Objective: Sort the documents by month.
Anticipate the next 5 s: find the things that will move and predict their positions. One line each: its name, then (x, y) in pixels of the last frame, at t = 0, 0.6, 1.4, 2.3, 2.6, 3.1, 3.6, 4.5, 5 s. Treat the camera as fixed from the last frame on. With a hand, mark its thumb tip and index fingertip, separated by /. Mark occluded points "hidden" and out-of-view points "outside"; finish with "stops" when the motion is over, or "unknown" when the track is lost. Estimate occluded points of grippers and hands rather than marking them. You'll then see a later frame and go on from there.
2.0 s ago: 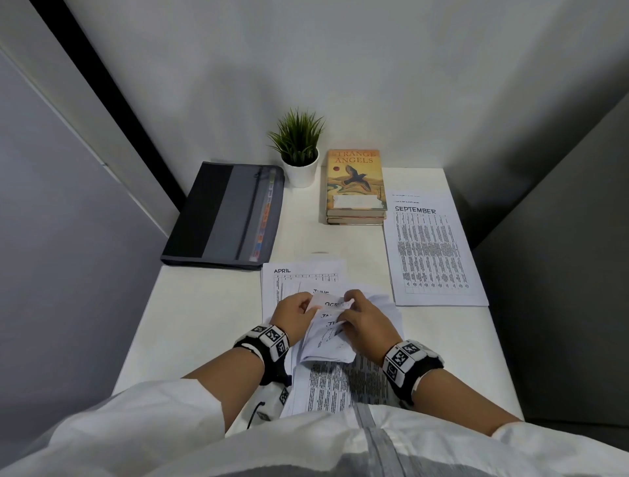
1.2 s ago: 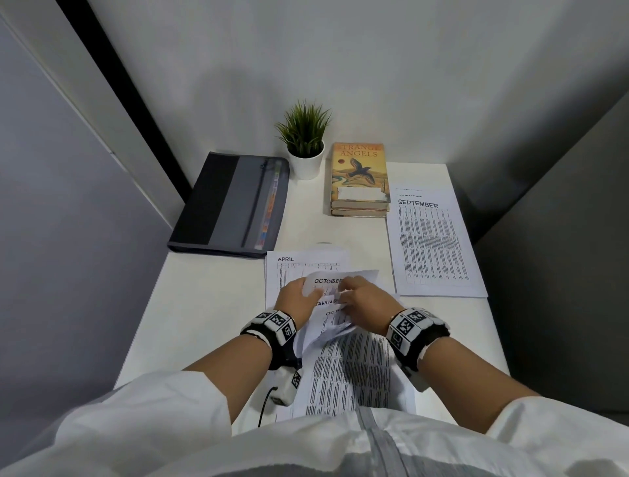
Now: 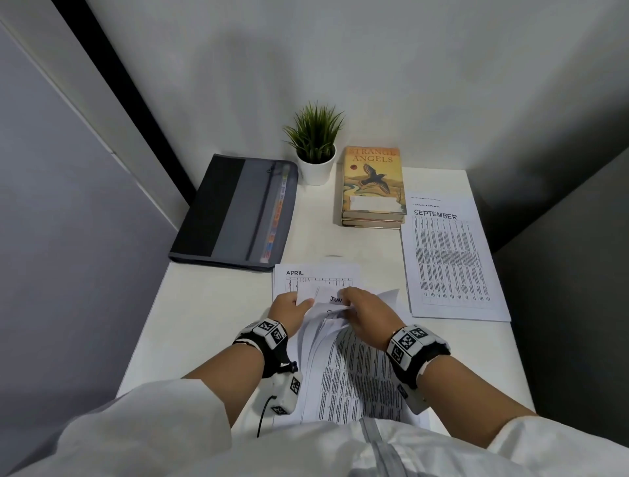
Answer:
October printed sheets: hidden hidden hidden hidden hidden hidden hidden (316, 291) (305, 274)
left hand: (311, 299)/(298, 308) (315, 303)/(307, 309) (317, 304)/(304, 310) (313, 301)/(308, 310) (312, 302)/(302, 312) (317, 303)/(303, 312) (307, 290)/(304, 293) (314, 288)/(300, 296) (279, 236)/(283, 238)
right hand: (345, 311)/(346, 309) (351, 325)/(351, 318) (355, 331)/(357, 325) (355, 330)/(357, 325) (354, 330)/(355, 324) (354, 332)/(355, 325) (354, 328)/(352, 322) (347, 315)/(346, 313) (348, 316)/(348, 314)

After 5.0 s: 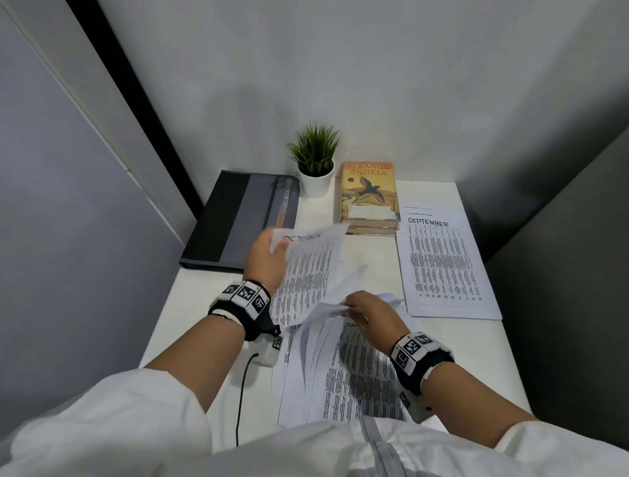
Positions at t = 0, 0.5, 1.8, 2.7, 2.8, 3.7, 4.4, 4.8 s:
stack of printed month sheets: (344, 366) (359, 367) (359, 367) (359, 367) (359, 367) (359, 367) (348, 371) (349, 370)
October printed sheets: (307, 272) (331, 288) (373, 237) (366, 216) (386, 231) (454, 277) stops
left hand: (284, 237)/(286, 240) (310, 220)/(320, 223) (330, 239)/(329, 226) (331, 224)/(326, 224) (348, 258)/(342, 249) (331, 348)/(335, 306) (341, 326)/(330, 329) (318, 320)/(318, 311)
right hand: (347, 312)/(347, 310) (350, 245)/(352, 244) (393, 248)/(394, 237) (400, 275)/(412, 282) (419, 284)/(428, 294) (466, 328)/(465, 334) (352, 327)/(348, 325) (363, 334)/(363, 340)

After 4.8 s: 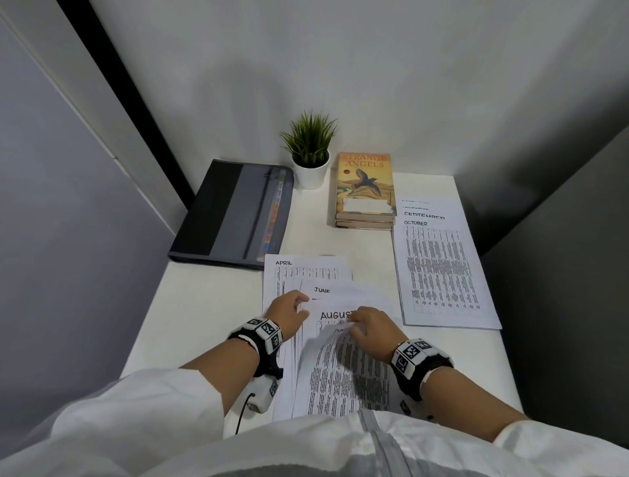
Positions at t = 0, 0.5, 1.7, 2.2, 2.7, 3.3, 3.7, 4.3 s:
left hand: (306, 310)/(307, 300) (316, 310)/(311, 313) (321, 311)/(313, 316) (324, 318)/(314, 321) (325, 318)/(317, 314) (320, 312)/(311, 316) (323, 319)/(315, 321) (330, 321)/(321, 333)
right hand: (352, 324)/(352, 330) (351, 319)/(342, 309) (360, 326)/(352, 321) (351, 321)/(343, 319) (348, 323)/(345, 321) (345, 324)/(342, 321) (347, 320)/(341, 315) (342, 317)/(344, 325)

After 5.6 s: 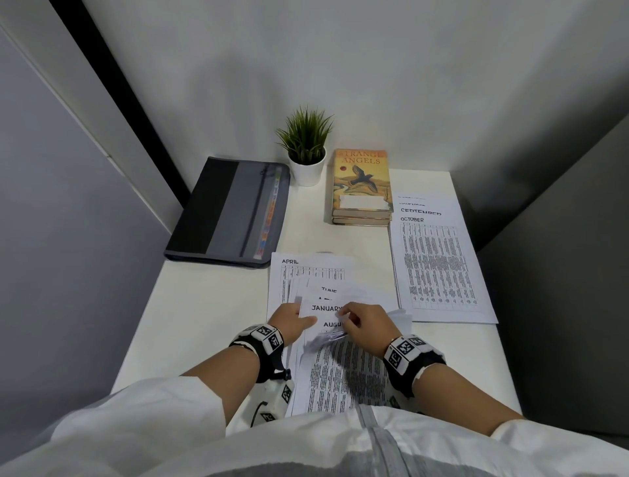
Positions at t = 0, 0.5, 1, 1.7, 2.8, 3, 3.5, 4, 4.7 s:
stack of printed month sheets: (338, 360) (345, 367) (348, 369) (353, 362) (402, 335) stops
October printed sheets: (439, 263) (439, 263) (439, 263) (439, 263) (439, 263) (439, 253) (459, 226) (384, 224) (368, 220)
September printed sheets: (427, 209) (427, 209) (427, 209) (427, 209) (427, 209) (427, 209) (430, 228) (434, 246) (431, 246)
left hand: (314, 316)/(307, 325) (313, 314)/(305, 320) (322, 317)/(316, 317) (319, 307)/(304, 281) (401, 292)/(405, 279) (397, 298)/(400, 286) (412, 251)/(392, 245) (359, 234)/(354, 232) (338, 232)/(338, 229)
right hand: (342, 316)/(337, 320) (348, 325)/(355, 335) (353, 327)/(349, 328) (355, 309)/(350, 318) (485, 303)/(506, 300) (484, 299)/(494, 303) (497, 279)/(496, 269) (472, 293)/(496, 294) (472, 294)/(473, 290)

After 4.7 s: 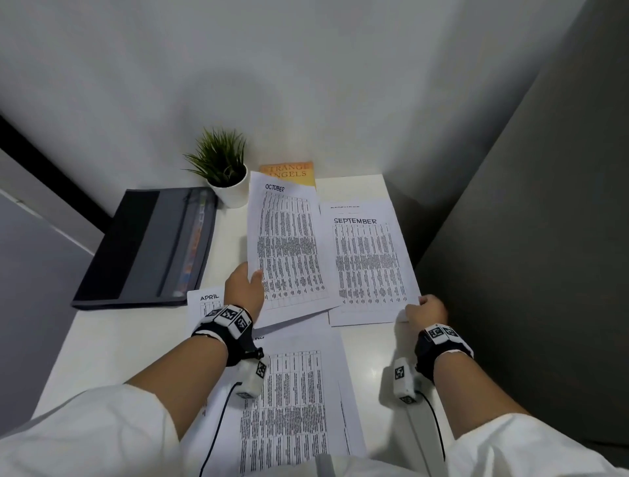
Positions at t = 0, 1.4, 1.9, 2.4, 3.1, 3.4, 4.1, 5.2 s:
stack of printed month sheets: (285, 393) (285, 393) (285, 393) (285, 393) (285, 393) (232, 452) (234, 435) (229, 426)
October printed sheets: (290, 249) (365, 257) (339, 258) (334, 259) hidden hidden hidden hidden
September printed sheets: (369, 263) (436, 190) (394, 255) (383, 276) (374, 276) (368, 276) stops
left hand: (256, 268)/(259, 263) (329, 279)/(330, 277) (332, 280)/(327, 281) (330, 291)/(329, 294) (236, 347)/(239, 342) (234, 359)/(238, 364) (236, 359)/(240, 341) (243, 352)/(245, 350)
right hand: (412, 310)/(414, 305) (476, 247)/(476, 242) (432, 300)/(429, 291) (419, 317)/(417, 308) (412, 328)/(431, 311) (332, 324)/(330, 314) (280, 360)/(273, 344) (273, 373)/(271, 363)

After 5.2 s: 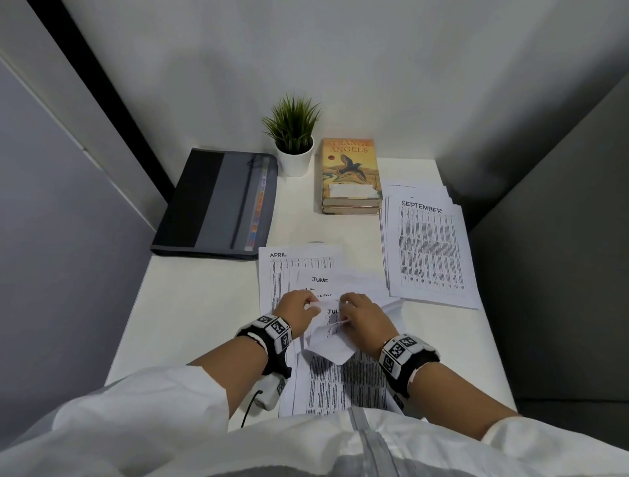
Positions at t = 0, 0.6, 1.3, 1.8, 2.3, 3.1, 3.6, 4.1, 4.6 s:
left hand: (316, 305)/(316, 303) (306, 303)/(303, 307) (315, 306)/(304, 307) (310, 301)/(309, 306) (308, 303)/(303, 309) (307, 301)/(300, 304) stops
right hand: (346, 324)/(343, 316) (335, 331)/(339, 328) (339, 333)/(336, 329) (341, 334)/(337, 329) (336, 328)/(333, 324) (332, 328)/(329, 326) stops

